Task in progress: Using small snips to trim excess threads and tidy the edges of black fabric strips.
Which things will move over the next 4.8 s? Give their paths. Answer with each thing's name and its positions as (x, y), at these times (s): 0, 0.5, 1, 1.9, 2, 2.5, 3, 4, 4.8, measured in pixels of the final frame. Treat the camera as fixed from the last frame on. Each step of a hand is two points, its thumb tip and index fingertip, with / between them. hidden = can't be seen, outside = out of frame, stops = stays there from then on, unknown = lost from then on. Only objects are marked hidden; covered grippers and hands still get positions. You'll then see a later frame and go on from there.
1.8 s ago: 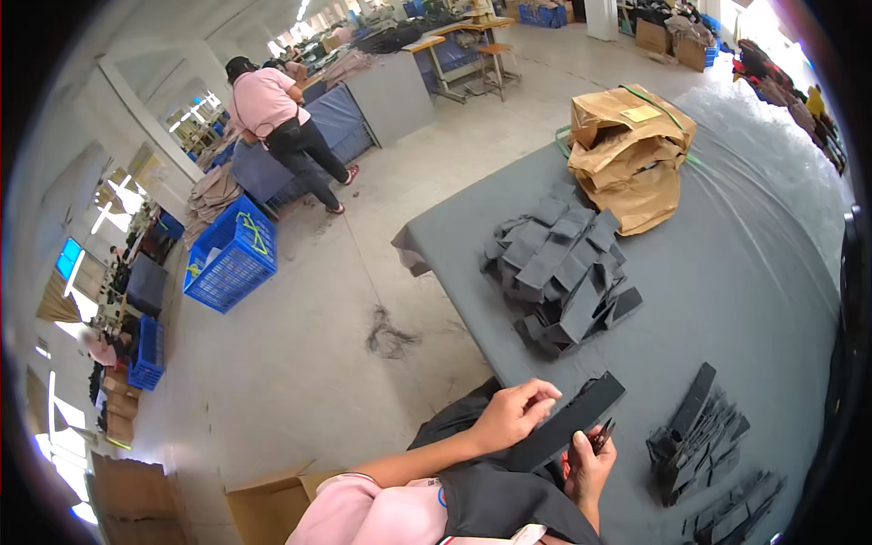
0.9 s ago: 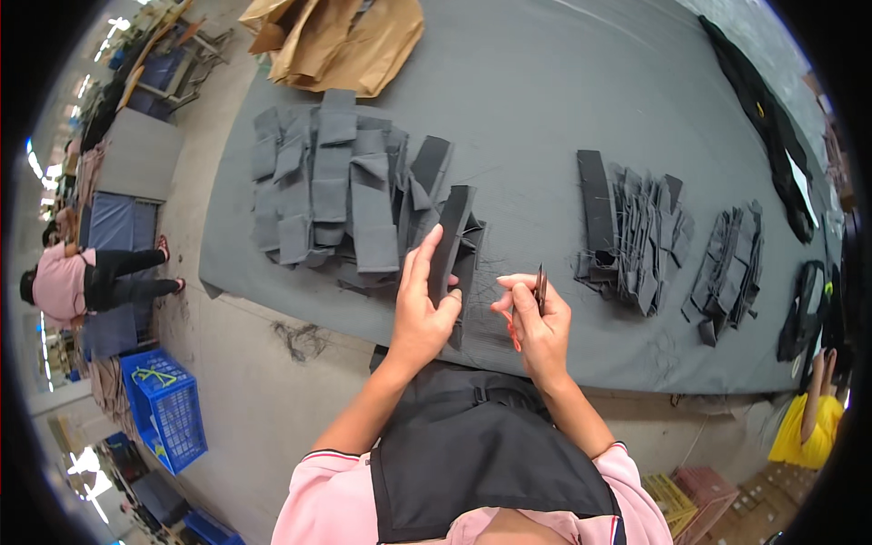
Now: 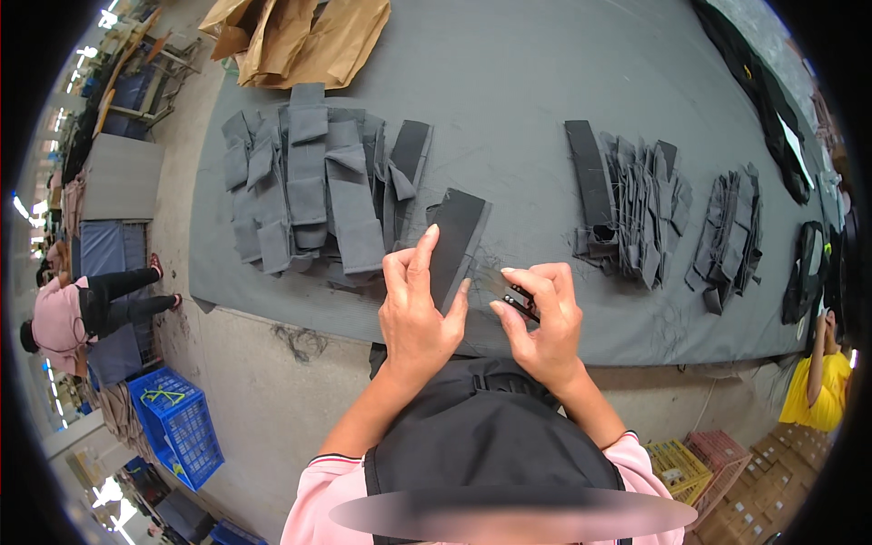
black and grey fabric strip: (452, 253) (437, 278) (454, 287) (461, 296) (463, 299) (466, 310) (471, 315) (468, 307) (460, 350)
small thread snips with orange cord: (522, 301) (506, 312) (497, 296) (525, 306) (528, 301) (542, 308) (501, 301) (514, 267) (513, 275)
left hand: (461, 286)/(431, 227) (432, 268)/(420, 217) (441, 296)/(424, 226) (454, 303)/(427, 235) (455, 311)/(427, 241) (458, 321)/(434, 251) (467, 331)/(439, 255) (469, 288)/(468, 259) (460, 311)/(494, 273)
right hand: (500, 300)/(511, 274) (466, 301)/(487, 299) (469, 291)/(487, 284) (517, 310)/(527, 289) (516, 301)/(527, 281) (522, 304)/(531, 291) (498, 304)/(506, 288) (493, 273)/(493, 280) (499, 283)/(502, 253)

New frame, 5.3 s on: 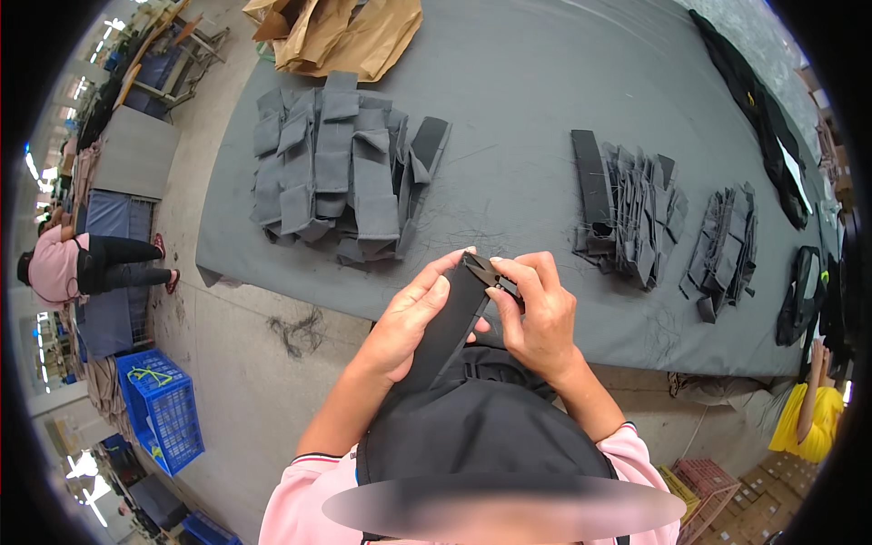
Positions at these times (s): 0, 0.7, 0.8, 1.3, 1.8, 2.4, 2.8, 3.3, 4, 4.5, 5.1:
black and grey fabric strip: (443, 331) (438, 324) (438, 327) (439, 331) (450, 326) (450, 290) (456, 247) (434, 256) (435, 266) (443, 248) (452, 284)
small thread snips with orange cord: (499, 282) (492, 281) (495, 283) (501, 286) (516, 283) (507, 276) (543, 288) (533, 283) (496, 268) (524, 267) (514, 231)
left hand: (443, 274)/(466, 253) (441, 277)/(464, 263) (440, 278)/(463, 265) (447, 287)/(471, 279) (461, 287)/(484, 281) (468, 298)/(478, 273) (469, 281)/(471, 250) (447, 264)/(444, 234) (443, 272)/(447, 242) (460, 272)/(468, 238) (430, 277)/(416, 218)
right hand: (495, 291)/(500, 261) (494, 291)/(494, 263) (493, 291)/(493, 265) (504, 290)/(501, 267) (513, 285)/(513, 265) (483, 277)/(500, 265) (514, 287)/(533, 279) (514, 283)/(526, 266) (481, 273)/(492, 252) (516, 266)/(519, 256) (481, 230)/(490, 238)

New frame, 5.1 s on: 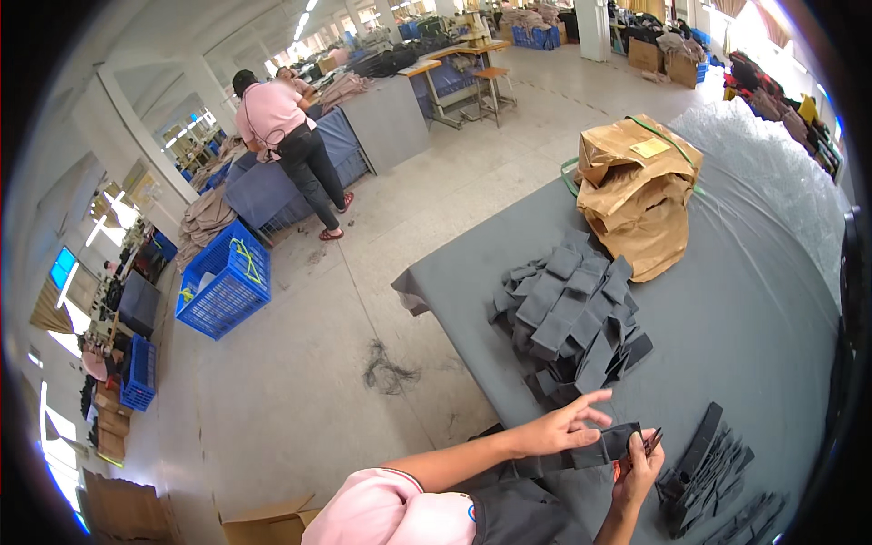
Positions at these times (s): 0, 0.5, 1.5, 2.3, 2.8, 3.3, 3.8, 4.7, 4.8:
black and grey fabric strip: (597, 451) (596, 442) (597, 438) (589, 443) (588, 429) (582, 448) (583, 452) stops
small thread snips with orange cord: (651, 446) (651, 438) (633, 439) (629, 438) (637, 433) (617, 454) (617, 461) (628, 466) (626, 462)
left hand: (597, 438)/(610, 398) (597, 448)/(605, 438) (600, 428)/(609, 427) (592, 425)/(600, 437) (598, 409)/(608, 410) (594, 427)/(605, 428) (597, 433)/(605, 434) (596, 443)/(603, 440) (596, 443)/(603, 440)
right hand: (636, 432)/(636, 441) (639, 429)/(634, 432) (621, 431)/(616, 435) (617, 433)/(611, 437) (625, 428)/(642, 419) (609, 461)/(628, 445) stops

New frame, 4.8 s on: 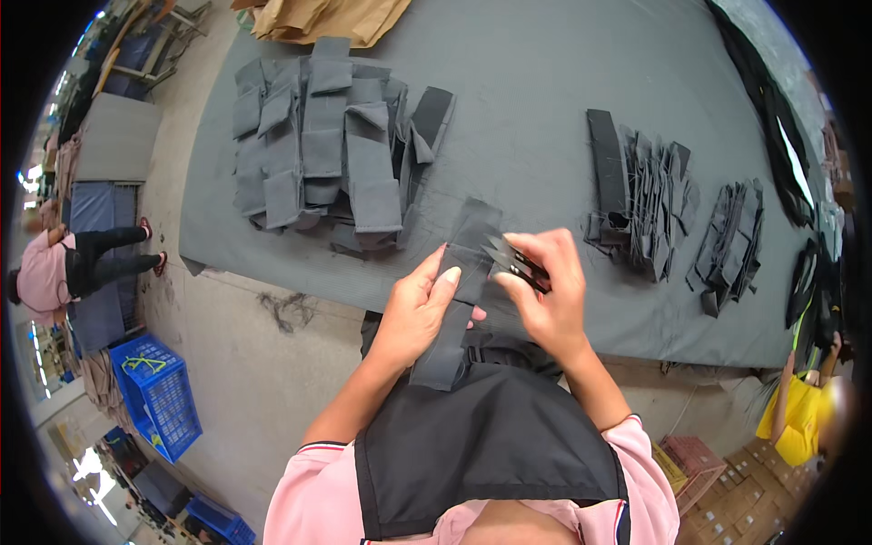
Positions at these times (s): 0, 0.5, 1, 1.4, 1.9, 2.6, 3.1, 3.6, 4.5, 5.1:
black and grey fabric strip: (461, 293) (461, 292) (447, 274) (448, 265) (447, 265) (442, 256) (464, 250) (430, 249) (444, 266) (449, 276)
small thread snips with orange cord: (520, 266) (484, 313) (507, 291) (495, 285) (497, 286) (491, 277) (503, 264) (492, 295) (469, 278) (528, 254)
left hand: (459, 268)/(472, 250) (451, 280)/(456, 265) (441, 271)/(437, 241) (447, 270)/(430, 237) (441, 272)/(430, 236) (442, 267)/(422, 232) (456, 250)/(448, 223) (428, 256)/(409, 219) (452, 281)/(434, 238) (451, 287)/(443, 243)
right hand: (503, 269)/(510, 243) (476, 303)/(477, 286) (501, 296)/(512, 276) (494, 292)/(502, 276) (496, 292)/(503, 276) (488, 285)/(495, 270) (479, 268)/(487, 256) (464, 295)/(472, 282) (473, 288)/(479, 268) (517, 266)/(526, 246)

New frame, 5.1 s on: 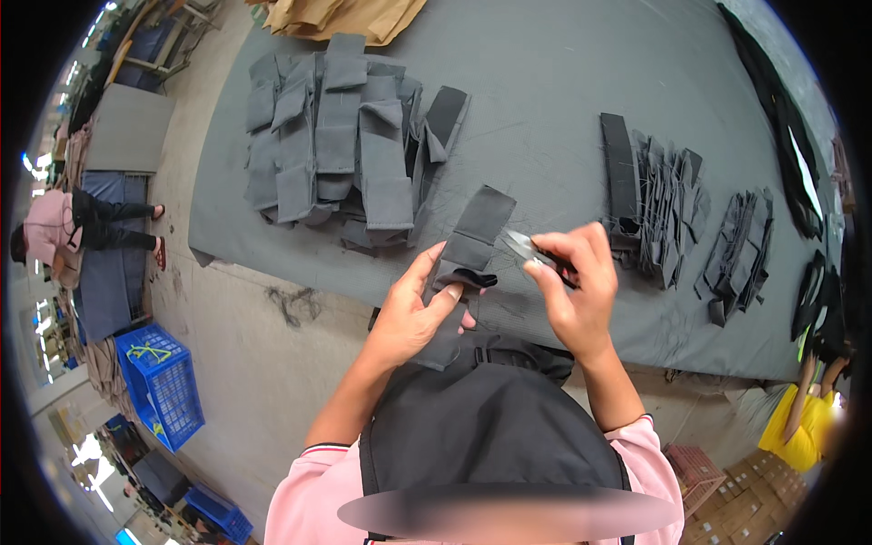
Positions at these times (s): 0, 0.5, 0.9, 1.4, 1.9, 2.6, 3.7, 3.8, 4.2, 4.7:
black and grey fabric strip: (461, 275) (467, 280) (470, 282) (468, 282) (449, 275) (452, 274) (449, 216) (449, 214) (458, 212) (457, 208)
small thread snips with orange cord: (540, 256) (491, 259) (495, 262) (504, 270) (546, 280) (522, 270) (528, 328) (524, 333) (506, 321) (511, 321)
left hand: (462, 286)/(455, 242) (465, 294)/(456, 245) (469, 295)/(462, 248) (467, 297)/(460, 245) (446, 282)/(457, 252) (451, 282)/(455, 244) (445, 201)/(445, 186) (444, 197)/(442, 179) (456, 197)/(450, 174) (454, 194)/(447, 173)
right hand: (528, 267)/(538, 248) (499, 266)/(498, 242) (505, 267)/(498, 246) (504, 274)/(509, 252) (526, 275)/(537, 253) (516, 273)/(525, 251) (508, 338)/(525, 310) (510, 338)/(526, 315) (503, 327)/(512, 310) (504, 327)/(516, 312)

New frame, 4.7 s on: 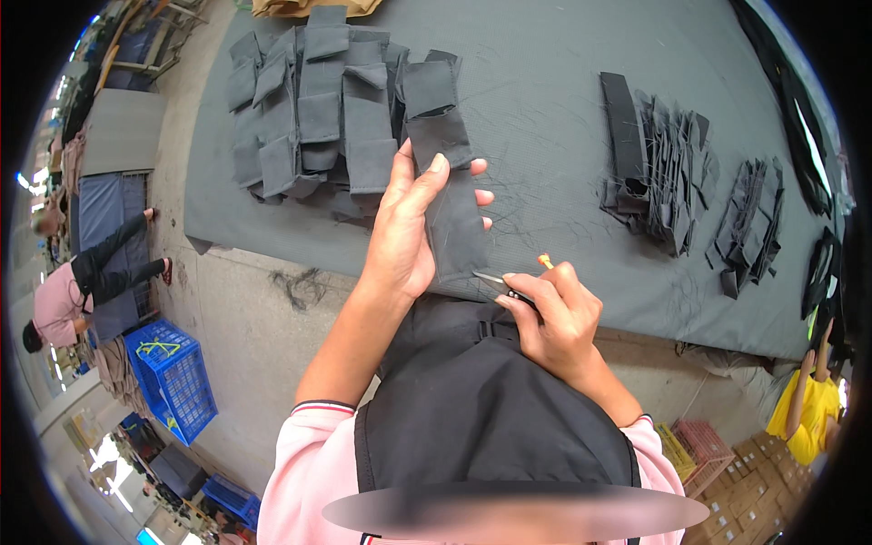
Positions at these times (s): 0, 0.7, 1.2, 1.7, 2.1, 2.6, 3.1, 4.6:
small thread snips with orange cord: (511, 290) (483, 291) (493, 295) (492, 297) (501, 297) (492, 293) (501, 305) (536, 336)
left hand: (442, 155)/(436, 136) (446, 159)/(445, 139) (440, 159)/(436, 137) (448, 159)/(433, 136) (453, 164)/(444, 140) (453, 165)/(449, 144) (457, 167)/(449, 143) (440, 162)/(443, 144)
right hand: (505, 297)/(516, 280) (481, 301)/(491, 282) (487, 303)/(497, 283) (486, 304)/(497, 285) (493, 303)/(504, 284) (488, 302)/(499, 281) (499, 311)/(506, 291) (516, 334)/(511, 333)

